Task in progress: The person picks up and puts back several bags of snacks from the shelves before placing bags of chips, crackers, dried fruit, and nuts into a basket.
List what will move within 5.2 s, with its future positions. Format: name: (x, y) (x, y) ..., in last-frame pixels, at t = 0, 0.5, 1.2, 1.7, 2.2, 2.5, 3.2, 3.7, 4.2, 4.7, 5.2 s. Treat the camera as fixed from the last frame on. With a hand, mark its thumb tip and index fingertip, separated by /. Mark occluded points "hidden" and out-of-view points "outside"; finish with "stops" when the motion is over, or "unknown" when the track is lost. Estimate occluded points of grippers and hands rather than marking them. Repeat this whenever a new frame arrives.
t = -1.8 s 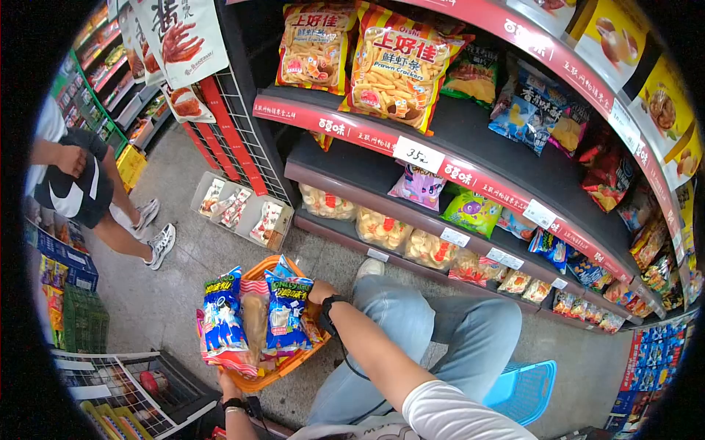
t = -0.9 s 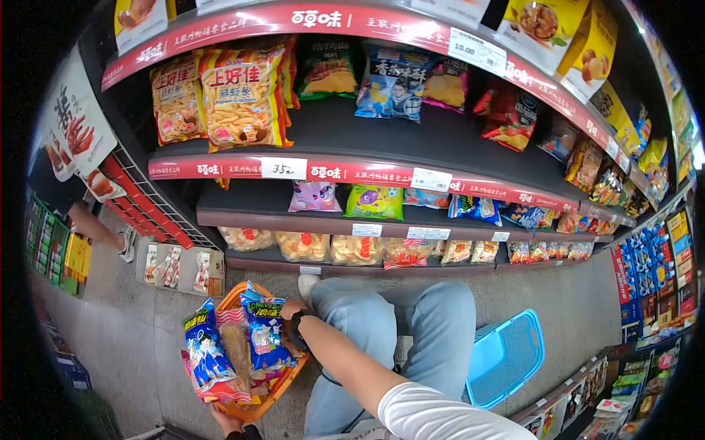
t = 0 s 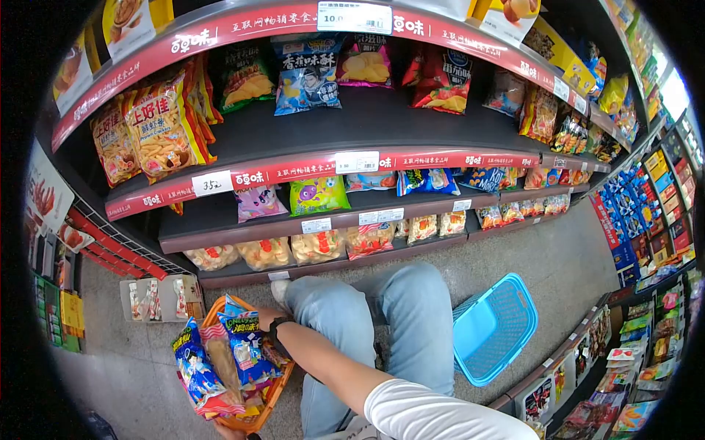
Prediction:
orange plastic basket: (240, 368) (238, 364) (245, 360) (253, 353) (268, 343) (271, 337) (270, 344) stops
blue Lonely God snack bag: (196, 365) (196, 365) (196, 365) (196, 365) (196, 365) (196, 365) (228, 329) (333, 338) (492, 257) (499, 216) (498, 214)
right hand: (261, 322)/(257, 309) (279, 328)/(276, 309) (282, 324)/(287, 317) (291, 317)/(297, 316) (309, 302)/(316, 306) (310, 281)/(316, 268) (232, 326)/(235, 319) (331, 336)/(329, 303) (478, 266)/(472, 245) (489, 235)/(491, 221) (492, 233)/(493, 218)

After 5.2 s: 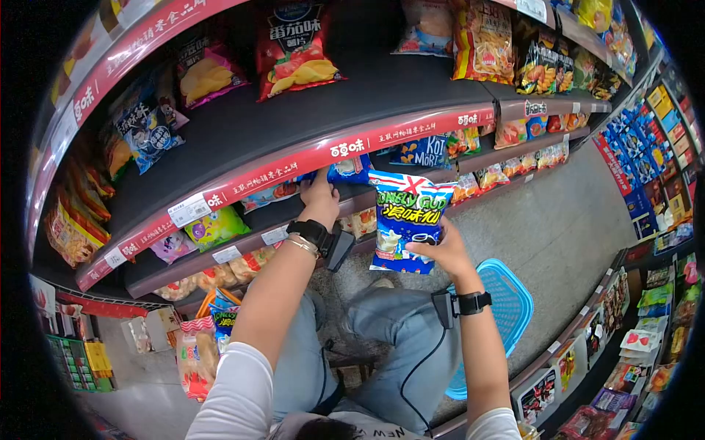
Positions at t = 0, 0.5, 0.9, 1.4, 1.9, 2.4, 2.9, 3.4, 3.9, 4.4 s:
blue Lonely God snack bag: (407, 222) (381, 181) (369, 171) (349, 171) (335, 174) (325, 177) stops
blue Lonely God snack bag: (225, 321) (225, 321) (225, 321) (225, 321) (225, 321) (225, 321) (225, 321) (225, 343) (239, 326) (205, 304)
left hand: (323, 160)/(311, 171) (333, 145)/(323, 136) (324, 152)/(316, 138) (310, 161)/(305, 145) (307, 168)/(307, 157) (305, 167)/(300, 167) (204, 266)/(205, 251) (186, 345)/(188, 339) (219, 334)/(215, 324) (177, 315)/(183, 303)
right hand: (409, 246)/(419, 218) (381, 198)/(392, 170) (372, 174)/(390, 141) (348, 163)/(352, 146) (337, 155)/(343, 143) (336, 163)/(366, 140) (208, 318)/(210, 308) (190, 335)/(200, 319) (224, 327)/(225, 317) (188, 315)/(200, 293)

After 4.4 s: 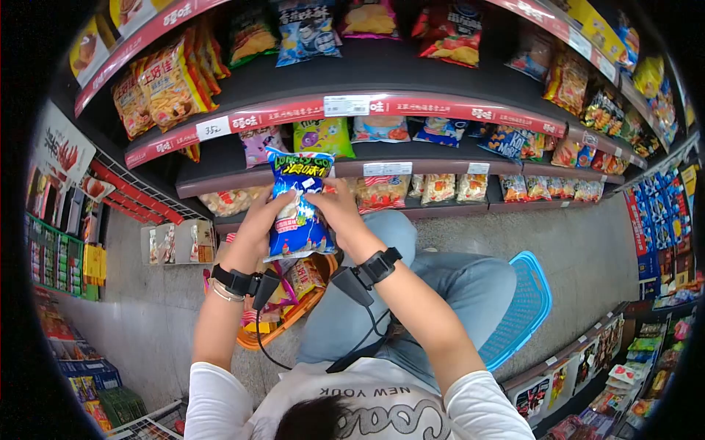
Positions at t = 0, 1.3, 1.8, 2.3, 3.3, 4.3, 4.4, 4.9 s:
blue Lonely God snack bag: (300, 203) (453, 136) (447, 137) (454, 136) (446, 134) stops
left hand: (294, 191)/(293, 187) (443, 139)/(434, 120) (440, 135)/(427, 126) (449, 141)/(433, 120) (445, 142)/(426, 118) (450, 140)/(428, 118) (452, 138)/(431, 118) (454, 129)/(440, 116)
right hand: (308, 194)/(318, 182) (456, 143)/(471, 126) (455, 136)/(466, 121) (459, 141)/(473, 123) (456, 138)/(469, 121) (454, 143)/(474, 130) (454, 142)/(474, 130) (453, 135)/(469, 122)

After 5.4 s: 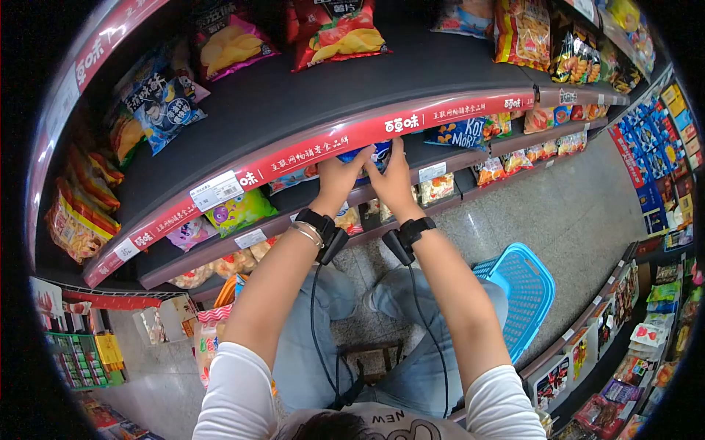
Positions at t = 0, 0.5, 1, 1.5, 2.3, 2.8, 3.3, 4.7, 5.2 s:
clear snack bag with red-striped edges: (209, 341) (209, 341) (209, 341) (209, 341) (216, 357) (187, 346) (325, 306) (395, 211) (384, 212)
left hand: (372, 150)/(352, 135) (368, 161)/(340, 138) (302, 211)/(274, 186) (196, 332)/(187, 319) (199, 352)/(199, 347) (168, 354)/(172, 342) (272, 319)/(273, 305) (359, 194)/(363, 189) (365, 210)/(364, 208)
right hand: (369, 160)/(392, 132) (368, 168)/(399, 134) (330, 230)/(336, 216) (186, 360)/(183, 348) (210, 360)/(212, 350) (191, 361)/(187, 328) (341, 370)/(348, 319) (400, 214)/(405, 203) (390, 218)/(394, 215)

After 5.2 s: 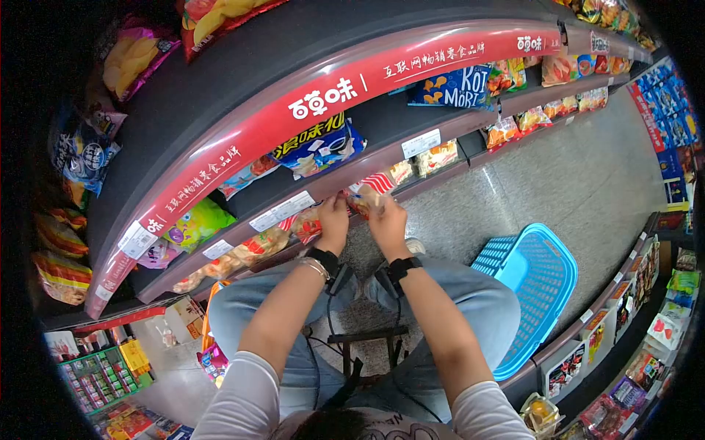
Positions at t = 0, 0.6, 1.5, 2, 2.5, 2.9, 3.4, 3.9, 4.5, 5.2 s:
magenta potato chip bag: (234, 378) (234, 378) (234, 378) (234, 378) (234, 378) (234, 378) (234, 378) (232, 374) (216, 379) (148, 390)
left hand: (344, 196)/(343, 192) (348, 193)/(363, 195) (349, 180)/(361, 181) (345, 189)/(355, 190) (352, 231)/(358, 235) (275, 284)/(275, 270) (198, 362)/(198, 354) (219, 376)/(216, 375) (210, 387)/(211, 383) (131, 386)/(116, 358)
right hand: (373, 206)/(378, 201) (363, 208)/(369, 204) (353, 196)/(350, 185) (352, 203)/(351, 186) (369, 223)/(377, 212) (266, 323)/(267, 312) (200, 380)/(199, 359) (218, 359)/(224, 337) (213, 360)/(225, 330) (169, 399)/(154, 358)

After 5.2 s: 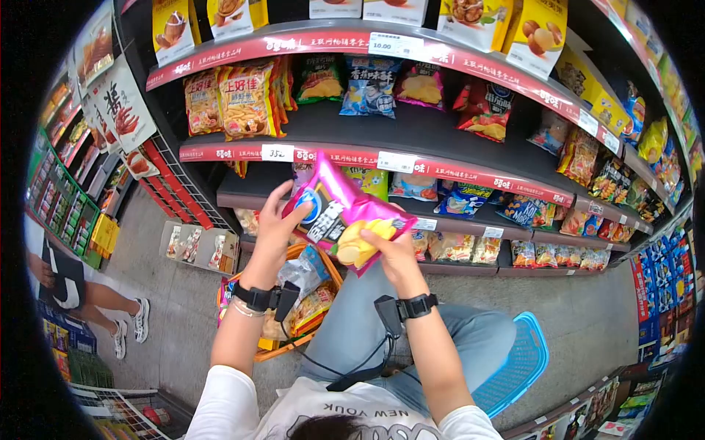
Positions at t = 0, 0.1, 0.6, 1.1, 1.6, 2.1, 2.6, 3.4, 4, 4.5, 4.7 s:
magenta potato chip bag: (347, 217) (367, 202) (429, 157) (427, 118) (431, 105) (429, 107) (428, 102) (425, 95) stops
light blue and white snack bag: (302, 271) (302, 271) (302, 271) (302, 271) (302, 271) (302, 271) (302, 271) (302, 271) (293, 267) (263, 267) (255, 255)
left hand: (308, 205)/(295, 183) (335, 192)/(301, 164) (404, 139)/(341, 114) (435, 118)/(426, 103) (435, 101)/(414, 84) (420, 100)/(415, 92) (406, 105)/(396, 90) (259, 297)/(254, 294) (283, 276)/(281, 276) (246, 263)/(251, 265) (235, 254)/(242, 254)
right hand: (363, 234)/(376, 208) (388, 223)/(398, 206) (459, 174)/(464, 167) (458, 139)/(475, 138) (437, 107)/(456, 93) (434, 108)/(444, 93) (442, 107)/(460, 93) (273, 278)/(278, 266) (283, 275)/(294, 262) (283, 285)/(281, 252) (275, 271)/(272, 240)

